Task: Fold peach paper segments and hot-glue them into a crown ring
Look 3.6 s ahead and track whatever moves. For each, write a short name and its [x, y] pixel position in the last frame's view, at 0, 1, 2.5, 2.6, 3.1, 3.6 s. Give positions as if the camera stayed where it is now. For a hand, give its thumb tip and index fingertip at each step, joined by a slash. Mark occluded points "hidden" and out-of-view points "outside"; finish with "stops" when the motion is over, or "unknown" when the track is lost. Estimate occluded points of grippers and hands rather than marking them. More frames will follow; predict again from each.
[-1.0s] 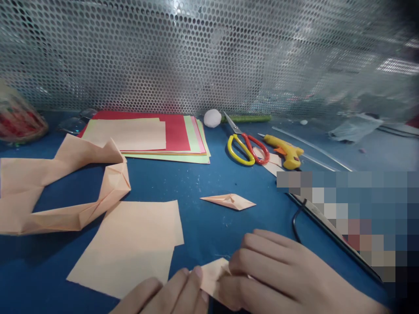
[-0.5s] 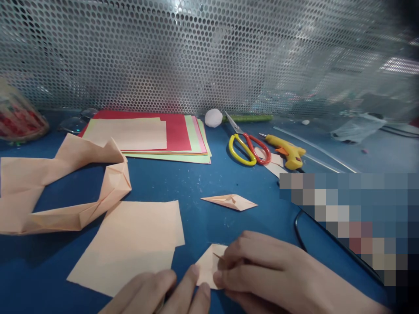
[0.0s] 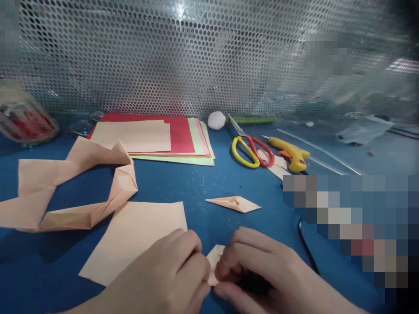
peach paper segment with folded flaps: [215, 264] [208, 271] stops
left hand: [216, 292]/[201, 263] [187, 272]/[208, 279] [190, 265]/[194, 280] [190, 266]/[194, 281] [204, 270]/[196, 261] [188, 267]/[202, 287]
right hand: [222, 273]/[222, 285] [225, 274]/[219, 283] [227, 269]/[203, 284] [228, 270]/[203, 284] [226, 265]/[204, 285] [225, 260]/[208, 281]

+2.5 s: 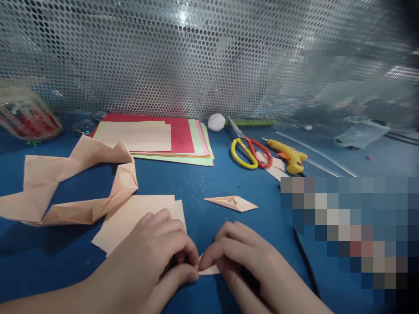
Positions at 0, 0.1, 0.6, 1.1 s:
left hand: [188, 258]/[192, 272] [189, 260]/[192, 272] [202, 262]/[194, 255] [187, 259]/[200, 279]
right hand: [224, 263]/[200, 276] [225, 264]/[201, 276] [223, 259]/[201, 277] [222, 255]/[205, 273]

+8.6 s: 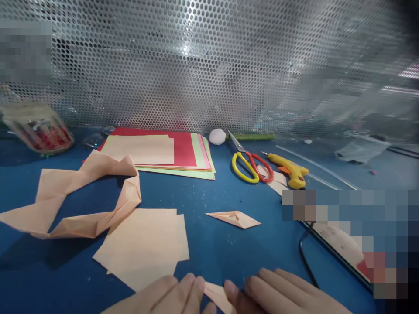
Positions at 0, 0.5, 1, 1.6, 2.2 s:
peach paper segment with folded flaps: hidden hidden [229, 284] [210, 225] [207, 231]

